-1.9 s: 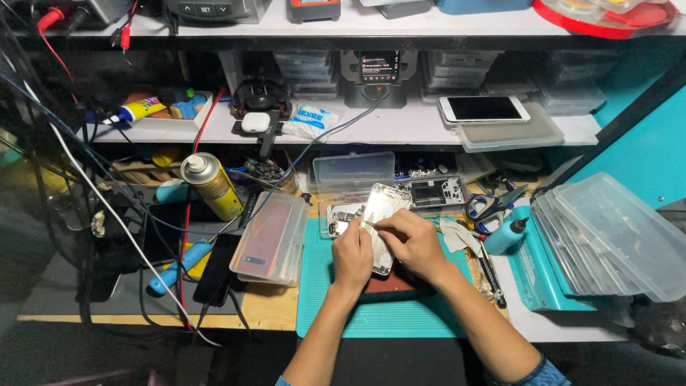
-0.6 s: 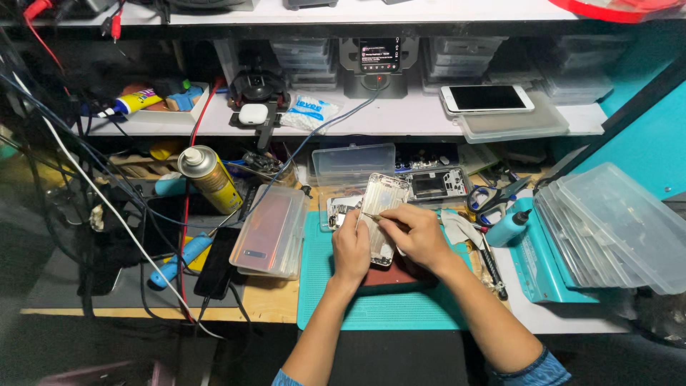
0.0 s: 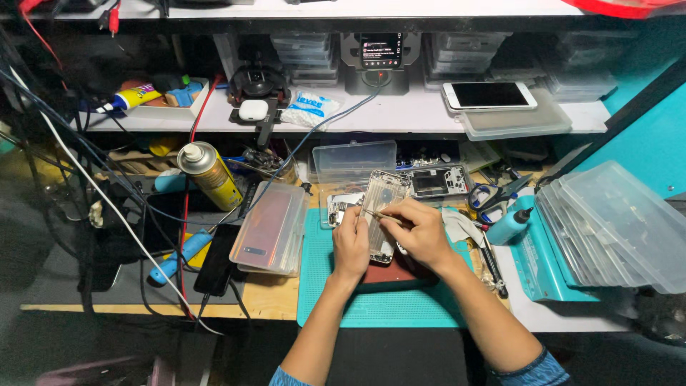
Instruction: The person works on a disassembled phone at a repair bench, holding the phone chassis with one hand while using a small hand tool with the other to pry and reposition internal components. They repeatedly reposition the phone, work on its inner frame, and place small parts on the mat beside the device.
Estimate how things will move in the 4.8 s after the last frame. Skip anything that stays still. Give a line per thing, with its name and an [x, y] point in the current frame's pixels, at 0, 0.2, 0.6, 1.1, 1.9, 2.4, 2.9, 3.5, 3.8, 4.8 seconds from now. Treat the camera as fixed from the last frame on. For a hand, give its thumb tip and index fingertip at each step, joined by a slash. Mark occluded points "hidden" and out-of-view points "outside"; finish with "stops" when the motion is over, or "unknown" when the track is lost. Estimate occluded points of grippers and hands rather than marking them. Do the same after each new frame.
silver phone chassis: [383, 214] [382, 214] [359, 208] [323, 206] [326, 202] [364, 199] [364, 188] [356, 187] [335, 194] [381, 210]
small precision screwdriver: [384, 217] [385, 219] [401, 206] [399, 186] [385, 179] [386, 207] [378, 220] [365, 234] [373, 206] [381, 214]
left hand: [361, 217]/[365, 213] [361, 217]/[365, 213] [342, 213]/[347, 205] [314, 221]/[315, 204] [317, 225]/[321, 209] [348, 216]/[355, 200] [353, 211]/[358, 200] [351, 209]/[352, 198] [334, 217]/[333, 204] [357, 218]/[370, 208]
right hand: [385, 221]/[385, 211] [385, 223]/[384, 213] [398, 210]/[391, 202] [383, 189]/[376, 179] [374, 173]/[373, 177] [388, 211]/[388, 204] [370, 230]/[372, 219] [364, 240]/[361, 235] [367, 211]/[367, 204] [382, 218]/[384, 208]

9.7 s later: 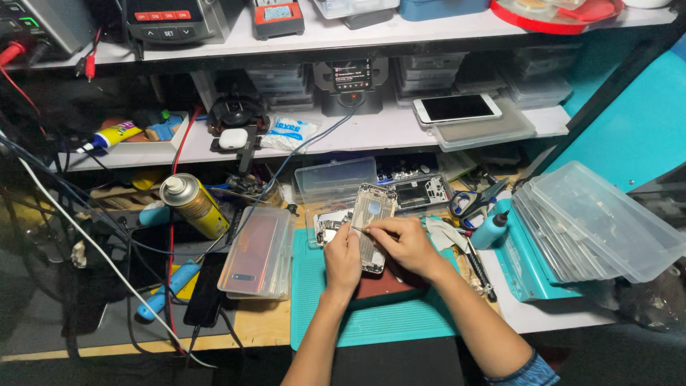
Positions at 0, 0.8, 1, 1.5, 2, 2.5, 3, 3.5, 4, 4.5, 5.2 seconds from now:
silver phone chassis: [373, 227] [374, 225] [375, 224] [374, 224] [367, 222] [325, 226] [320, 236] [322, 234] [356, 222] [369, 223] [371, 221]
small precision screwdriver: [372, 231] [376, 230] [375, 228] [378, 229] [381, 230] [388, 222] [363, 193] [367, 187] [384, 226] [375, 233] [370, 232]
left hand: [353, 231]/[358, 224] [354, 229]/[360, 222] [353, 228]/[360, 220] [354, 229]/[360, 223] [349, 228]/[358, 219] [314, 243]/[316, 224] [305, 252]/[307, 234] [304, 246]/[313, 233] [338, 232]/[344, 220] [349, 232]/[356, 218] [349, 232]/[356, 217]
right hand: [373, 231]/[369, 227] [375, 233]/[372, 225] [376, 228]/[372, 226] [375, 231]/[373, 223] [378, 233]/[375, 225] [386, 220]/[373, 204] [355, 196]/[355, 191] [362, 193]/[365, 190] [380, 232]/[376, 221] [375, 238]/[372, 229] [371, 239]/[369, 231]

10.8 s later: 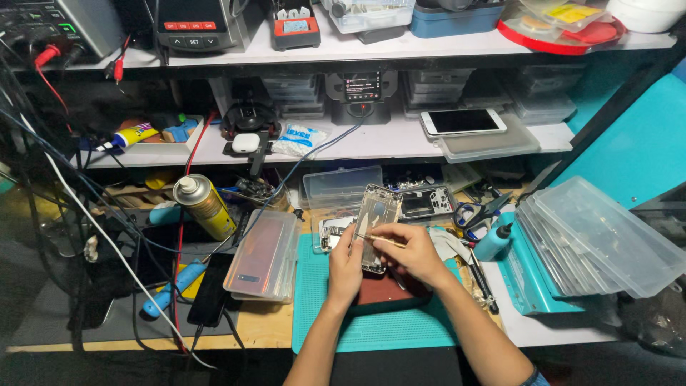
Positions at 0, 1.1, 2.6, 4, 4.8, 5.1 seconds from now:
silver phone chassis: [377, 227] [380, 227] [329, 230] [340, 218] [335, 217] [346, 216]
small precision screwdriver: [383, 239] [383, 236] [390, 205] [401, 216] [389, 224] [373, 232]
silver tweezers: [399, 283] [399, 283] [399, 283] [399, 283] [378, 239] [365, 248]
left hand: [360, 239]/[362, 222] [363, 238]/[366, 222] [322, 242]/[320, 227] [336, 236]/[336, 224] [333, 234]/[331, 222] [348, 236]/[343, 222]
right hand: [378, 241]/[370, 235] [382, 239]/[375, 234] [374, 205]/[367, 197] [400, 219]/[394, 216] [383, 227]/[385, 242] [366, 238]/[361, 246]

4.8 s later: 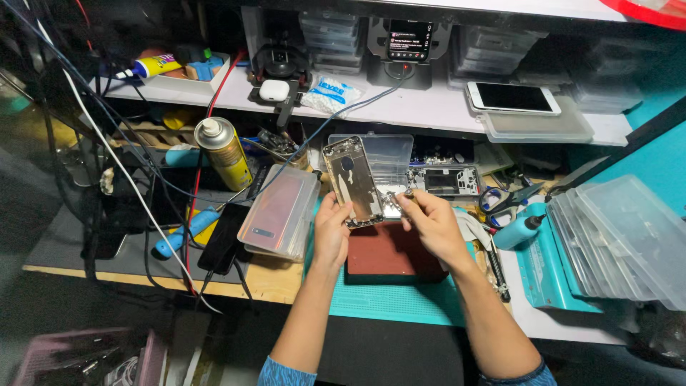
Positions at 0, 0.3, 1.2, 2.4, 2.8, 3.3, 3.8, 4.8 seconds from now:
silver phone chassis: [353, 182] [363, 182] [373, 185] [347, 185] [325, 186] [361, 179] [362, 179] [322, 186]
small precision screwdriver: [408, 196] [390, 203] hidden [389, 196] hidden hidden hidden hidden
silver tweezers: [399, 210] [383, 218] [374, 213] [380, 202] [384, 195] [370, 210] [369, 212] [385, 191]
left hand: [349, 199]/[348, 187] [363, 202]/[359, 188] [371, 204]/[367, 192] [347, 202]/[339, 188] [329, 204]/[319, 190] [362, 203]/[358, 189] [362, 204]/[357, 188] [323, 204]/[318, 185]
right hand: [402, 199]/[401, 215] [382, 207]/[375, 215] [379, 214]/[374, 200] [395, 204]/[391, 191] [390, 197]/[392, 182] [373, 216]/[371, 203] [372, 219]/[369, 209] [391, 191]/[389, 172]

